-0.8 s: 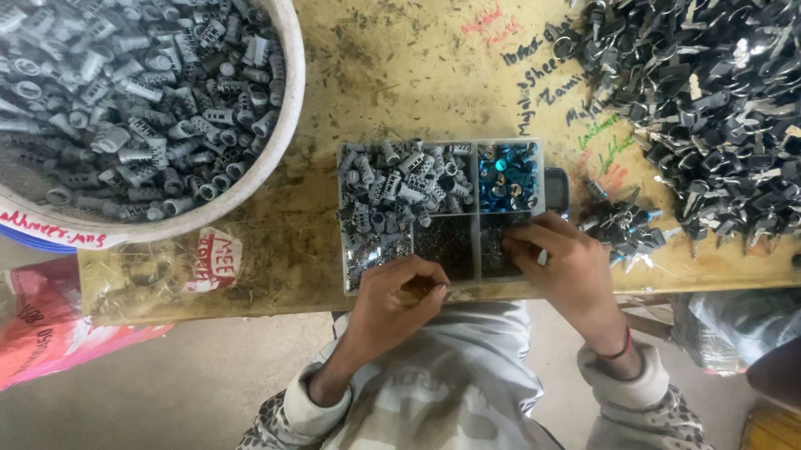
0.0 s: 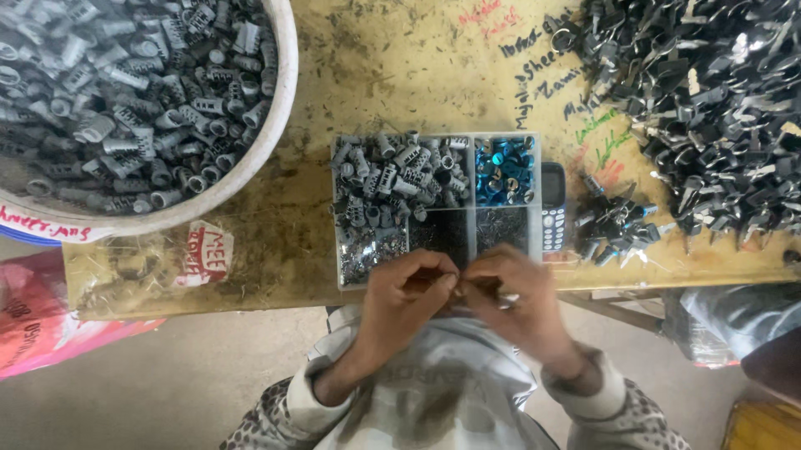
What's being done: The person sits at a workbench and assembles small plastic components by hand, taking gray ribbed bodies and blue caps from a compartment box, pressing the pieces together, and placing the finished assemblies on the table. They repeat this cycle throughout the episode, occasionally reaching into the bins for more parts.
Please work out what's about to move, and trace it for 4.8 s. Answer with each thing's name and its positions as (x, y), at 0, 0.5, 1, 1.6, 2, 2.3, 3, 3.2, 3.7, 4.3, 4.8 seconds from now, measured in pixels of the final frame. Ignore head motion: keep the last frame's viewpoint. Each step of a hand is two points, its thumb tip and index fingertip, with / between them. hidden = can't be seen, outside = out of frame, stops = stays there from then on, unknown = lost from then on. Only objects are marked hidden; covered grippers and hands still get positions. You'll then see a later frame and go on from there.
gray ribbed cylinder body: (457, 289) (459, 299) (445, 302) (455, 278) (447, 290) (452, 276) (436, 280) (445, 272) (466, 286) (436, 305) (445, 280)
blue cap: hidden hidden hidden hidden hidden hidden (524, 168) (484, 239) (469, 265) (451, 296) (459, 280)
left hand: (448, 280)/(452, 271) (448, 293)/(456, 282) (437, 305)/(444, 296) (437, 287)/(441, 287) (440, 297)/(431, 300) (447, 297)/(443, 284) (432, 281)/(434, 276) (438, 285)/(444, 276) (442, 317)/(455, 296) (443, 306)/(448, 286) (455, 289)/(458, 271)
right hand: (474, 284)/(476, 271) (471, 304)/(470, 285) (461, 301)/(458, 278) (471, 280)/(459, 255) (482, 293)/(450, 280) (474, 297)/(456, 270) (528, 170)/(526, 160) (499, 250)/(483, 223) (481, 293)/(474, 276) (593, 242)/(598, 225) (674, 213)/(667, 205)

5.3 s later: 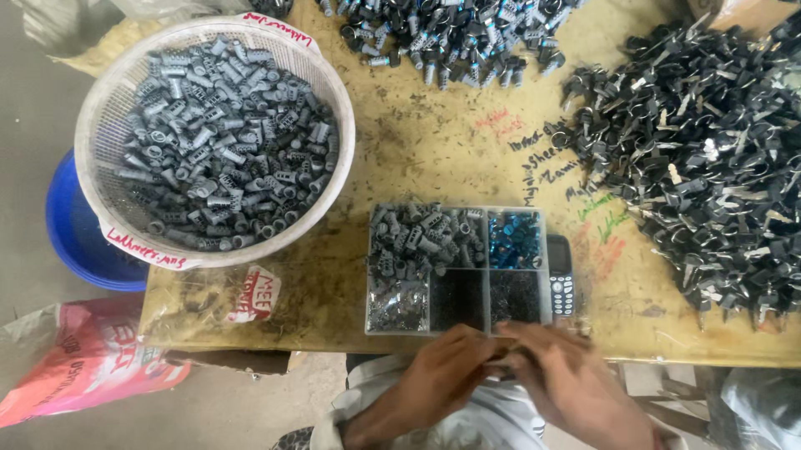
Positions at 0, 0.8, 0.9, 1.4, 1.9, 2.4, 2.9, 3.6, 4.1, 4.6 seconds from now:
bunch of keyed blue-capped assemblies: (629, 291) (630, 294) (613, 279) (629, 288) stops
left hand: (494, 368)/(502, 348) (431, 319)/(430, 308) (414, 320)/(410, 309) (406, 318)/(398, 311) (437, 323)/(440, 312) (447, 326)/(451, 312) (449, 331)/(455, 317) (459, 340)/(462, 331) stops
right hand: (521, 359)/(522, 320) (640, 291)/(666, 235) (597, 281)/(596, 247) (475, 321)/(465, 296) (465, 322)/(466, 316) (472, 326)/(466, 320) (470, 328)/(461, 325) (471, 336)/(469, 316) (520, 316)/(519, 300) (527, 294)/(526, 285)

